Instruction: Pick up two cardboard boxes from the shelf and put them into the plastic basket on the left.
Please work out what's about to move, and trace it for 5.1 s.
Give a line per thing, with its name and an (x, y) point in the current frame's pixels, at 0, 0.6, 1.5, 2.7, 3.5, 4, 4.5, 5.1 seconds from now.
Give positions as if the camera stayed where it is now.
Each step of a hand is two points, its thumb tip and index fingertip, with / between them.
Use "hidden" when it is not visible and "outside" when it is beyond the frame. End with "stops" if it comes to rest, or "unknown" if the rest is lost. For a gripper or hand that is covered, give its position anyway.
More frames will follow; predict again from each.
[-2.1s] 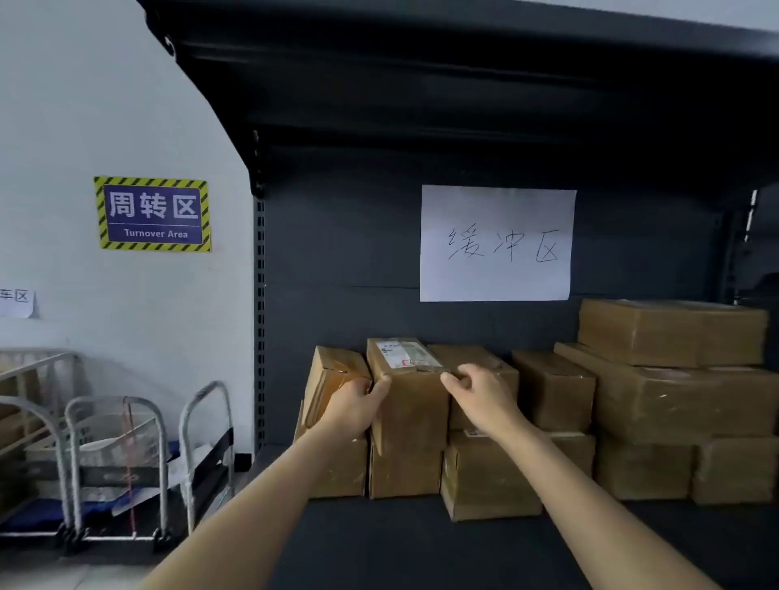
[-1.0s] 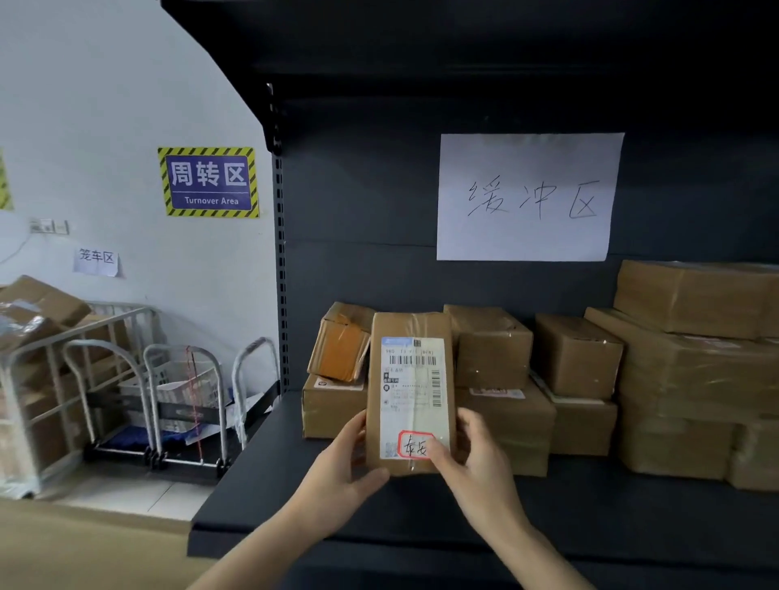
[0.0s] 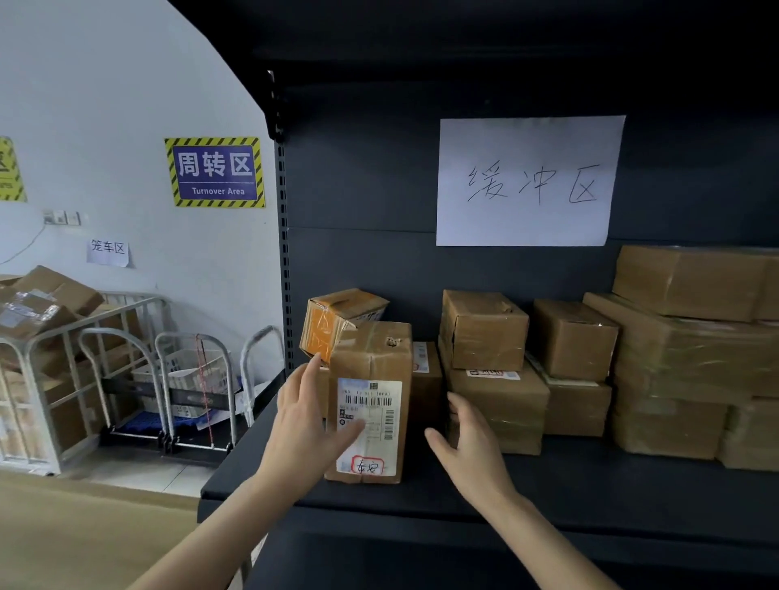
small cardboard box with orange end: (341, 320) (341, 320) (347, 321) (328, 248) (489, 342) (466, 436) (462, 434) (443, 427)
left hand: (363, 418)/(320, 347) (490, 356)/(469, 293) (367, 287)/(348, 260) (307, 249)/(323, 248) (462, 362)/(463, 323) (443, 472)/(432, 418) (356, 474)/(339, 460) (347, 472)/(338, 406)
right hand: (426, 425)/(447, 383) (525, 376)/(542, 343) (444, 327)/(458, 297) (365, 273)/(376, 256) (506, 373)/(511, 339) (486, 471)/(497, 430) (477, 474)/(488, 433) (450, 469)/(464, 426)

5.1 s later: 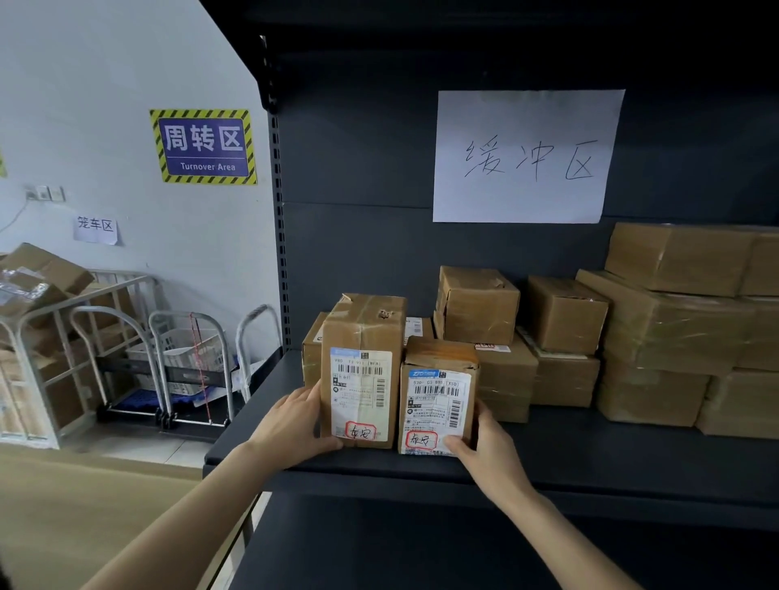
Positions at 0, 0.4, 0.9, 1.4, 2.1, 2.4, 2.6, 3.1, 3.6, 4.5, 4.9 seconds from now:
tall cardboard box with blue-marked label: (363, 372) (335, 375) (187, 426) outside hidden hidden hidden hidden hidden hidden hidden
small cardboard box with orange end: (438, 398) (418, 394) (305, 414) (17, 504) hidden hidden hidden hidden hidden hidden hidden
left hand: (346, 439)/(337, 378) (322, 451)/(318, 386) (191, 520)/(170, 440) outside unknown
right hand: (445, 436)/(458, 396) (427, 431)/(431, 391) (316, 455)/(311, 420) (9, 572)/(10, 516) unknown

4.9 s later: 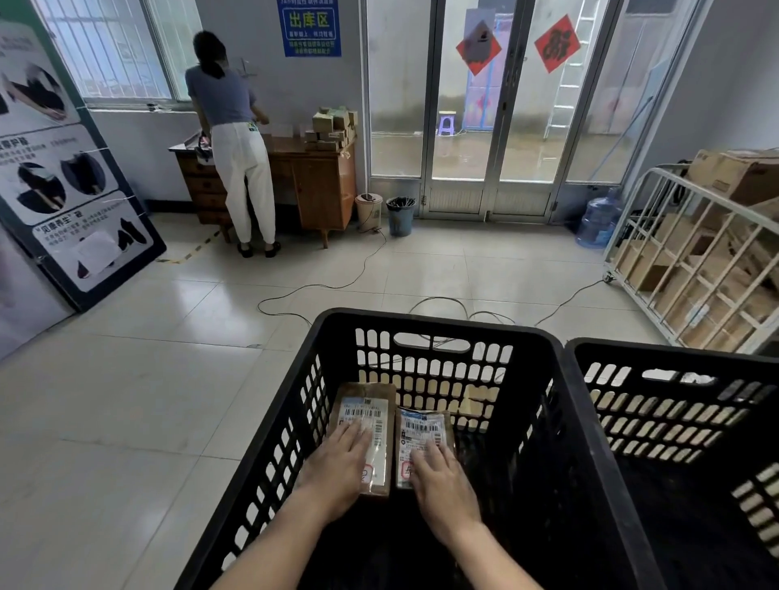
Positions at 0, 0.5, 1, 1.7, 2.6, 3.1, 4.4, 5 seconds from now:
small cardboard box with orange end: (424, 446) (424, 446) (422, 451) (424, 465) (424, 465) hidden hidden hidden
left hand: (361, 451)/(368, 408) (366, 450)/(371, 409) (373, 450)/(368, 408) (344, 551)/(342, 469) unknown
right hand: (413, 465)/(414, 436) (408, 466)/(409, 444) (423, 471)/(431, 435) outside/(503, 527) unknown

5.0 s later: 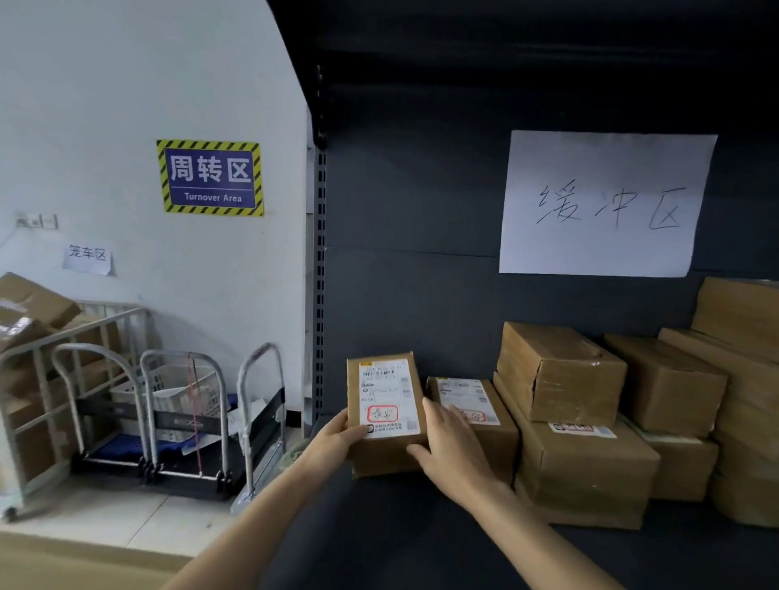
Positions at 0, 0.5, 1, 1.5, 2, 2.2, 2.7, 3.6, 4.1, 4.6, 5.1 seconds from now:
cardboard box with yellow-marked label: (386, 411) (342, 420) (341, 421) (341, 421) (341, 421) (341, 421) (341, 421) (331, 409) (223, 477) outside hidden
cardboard box with yellow-marked label: (475, 421) (475, 421) (475, 421) (457, 428) (453, 408) (447, 427) (440, 428) (409, 403) (332, 428) (119, 519) hidden
left hand: (366, 428)/(371, 412) (316, 473)/(312, 407) (380, 449)/(352, 405) (442, 412)/(415, 409) (427, 449)/(418, 414) (422, 478)/(409, 420) (333, 498)/(308, 479) (310, 472)/(303, 418) (187, 558)/(182, 490) outside unknown
right hand: (404, 435)/(417, 391) (368, 475)/(380, 414) (433, 428)/(444, 384) (476, 422)/(499, 403) (480, 452)/(492, 417) (475, 481)/(485, 431) (463, 481)/(474, 432) (434, 452)/(439, 405) (368, 491)/(363, 452) (166, 585)/(156, 519) unknown

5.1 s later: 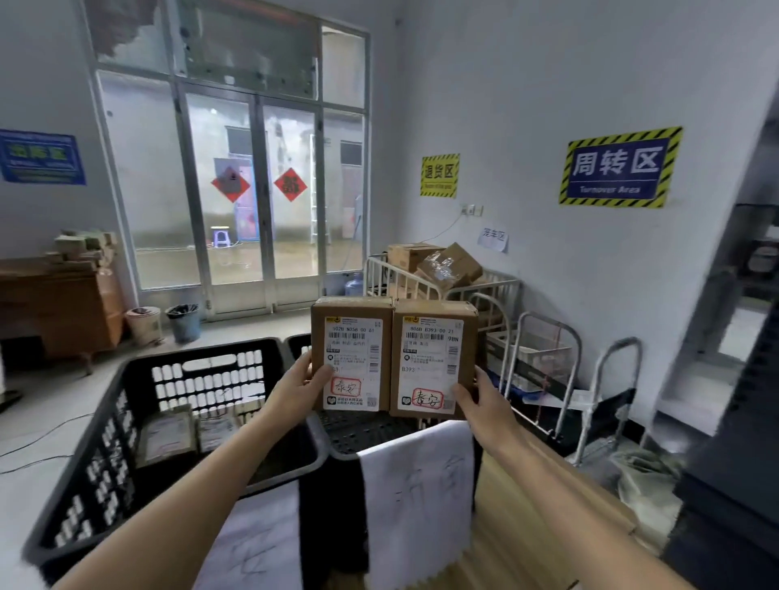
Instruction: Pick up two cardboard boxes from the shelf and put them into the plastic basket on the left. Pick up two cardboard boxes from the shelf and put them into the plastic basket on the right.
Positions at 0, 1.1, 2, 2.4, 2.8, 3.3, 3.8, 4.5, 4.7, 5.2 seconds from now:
cardboard box with yellow-marked label: (352, 355) (140, 391) (167, 483) (169, 497) (166, 499) (163, 501) (166, 501) (160, 494) stops
cardboard box with yellow-marked label: (433, 359) (224, 373) (234, 458) (235, 478) (230, 479) stops
left hand: (330, 367)/(332, 353) (110, 400)/(121, 400) (147, 506)/(149, 513) (151, 520)/(153, 529) unknown
right hand: (452, 381)/(454, 361) (244, 374)/(247, 363) (256, 459)/(243, 469) (257, 471)/(255, 476) (244, 482)/(245, 486) (230, 476)/(236, 447) (221, 497)/(220, 464) (223, 471)/(232, 455) (225, 458)/(235, 440) (279, 422)/(293, 401)

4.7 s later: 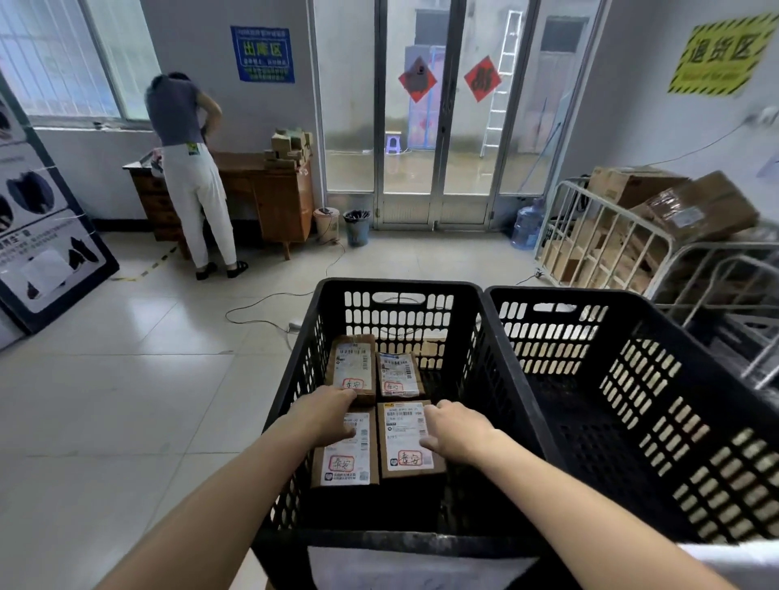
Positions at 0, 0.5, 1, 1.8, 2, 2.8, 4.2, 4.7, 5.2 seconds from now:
left hand: (358, 426)/(358, 395) (491, 436)/(487, 385) outside unknown
right hand: (418, 437)/(427, 413) (518, 454)/(533, 417) outside unknown

